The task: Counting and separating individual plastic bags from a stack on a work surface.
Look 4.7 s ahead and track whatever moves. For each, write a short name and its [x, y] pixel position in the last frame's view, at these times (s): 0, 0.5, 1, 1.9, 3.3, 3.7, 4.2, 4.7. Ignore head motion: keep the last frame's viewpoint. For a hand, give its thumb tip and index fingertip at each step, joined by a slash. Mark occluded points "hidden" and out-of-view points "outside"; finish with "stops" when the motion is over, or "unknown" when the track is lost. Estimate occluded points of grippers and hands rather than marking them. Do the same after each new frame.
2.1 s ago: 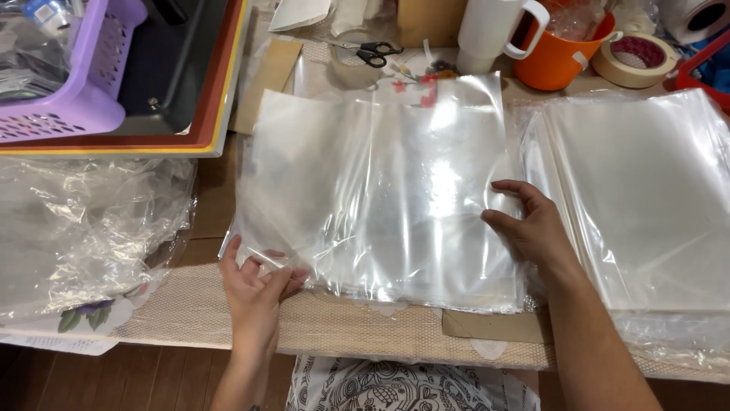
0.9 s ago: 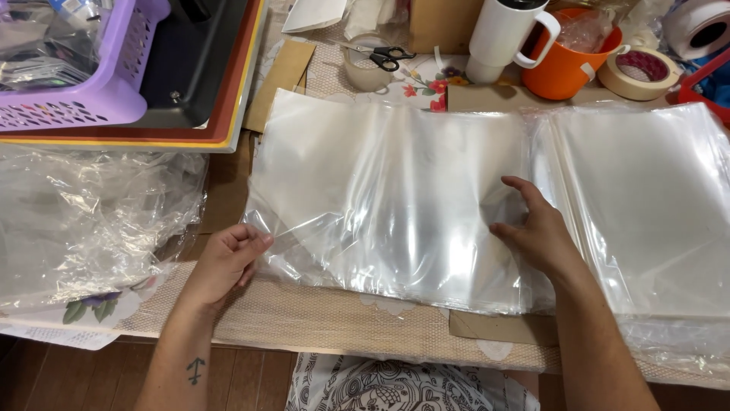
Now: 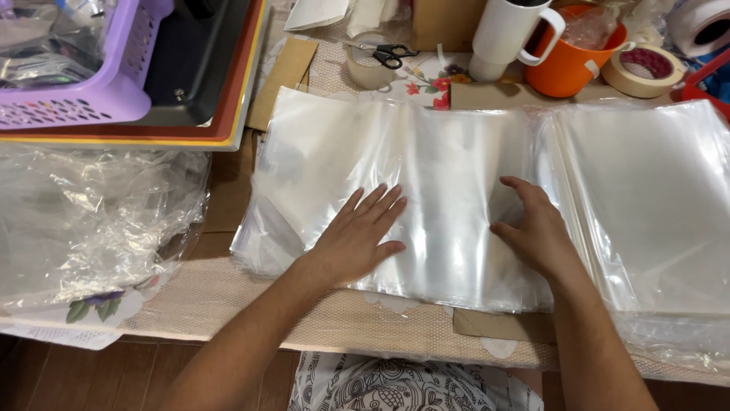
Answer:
folded bunch of clear plastic bags: [655, 205] [655, 205] [655, 205] [655, 205] [656, 201] [656, 198] [657, 209] [639, 210]
left hand: [405, 243]/[407, 203] [410, 250]/[409, 204] [334, 235]/[320, 192] [502, 225]/[513, 195] [620, 214]/[606, 199] [627, 205]/[602, 188] [616, 257]/[580, 221] [384, 305]/[391, 239]
right hand: [496, 227]/[504, 178] [395, 180]/[394, 157] [385, 179]/[393, 155] [542, 219]/[563, 176] [719, 264]/outside outside [723, 294]/[708, 312] [545, 320]/[554, 281]

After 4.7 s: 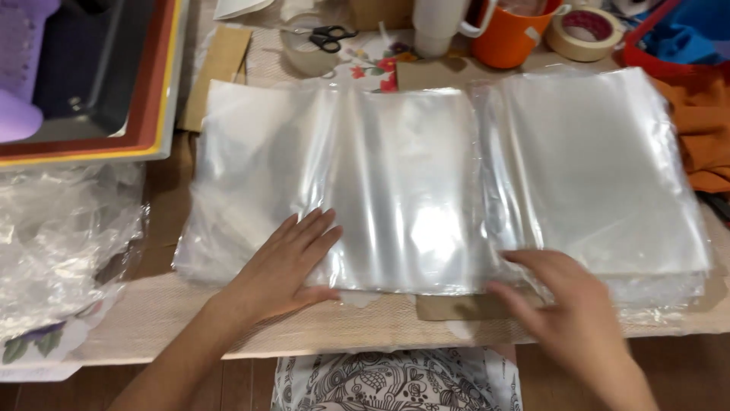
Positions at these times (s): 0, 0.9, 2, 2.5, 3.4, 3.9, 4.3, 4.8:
bunch of clear plastic bags: [336, 188] [331, 180] [320, 171] [333, 158] [330, 159] [408, 127] [437, 135] [461, 200]
left hand: [340, 300]/[342, 231] [289, 251]/[299, 238] [228, 233]/[215, 201] [215, 182]/[199, 166] [313, 133]/[323, 133] [330, 304]/[333, 256] [350, 183]/[370, 185] [397, 181]/[394, 182]
right hand: [495, 297]/[503, 257] [341, 256]/[342, 249] [313, 166]/[311, 162] [337, 162]/[346, 169] [342, 179]/[350, 159] [423, 148]/[438, 143] [437, 175]/[453, 195] [469, 267]/[458, 285]

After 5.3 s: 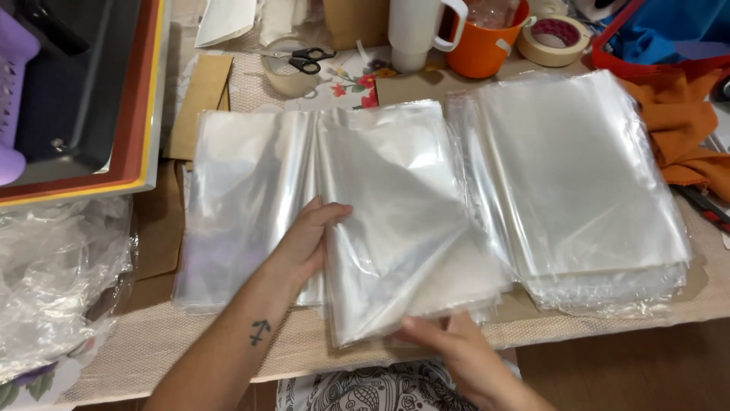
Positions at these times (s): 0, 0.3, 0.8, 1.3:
bunch of clear plastic bags: [405, 223] [396, 227] [396, 220] [496, 151]
left hand: [352, 212]/[349, 195] [334, 223]/[321, 206] [345, 222]/[340, 181] [465, 153]/[469, 69]
right hand: [407, 316]/[401, 296] [478, 252]/[462, 240] [440, 233]/[446, 223] [559, 185]/[514, 200]

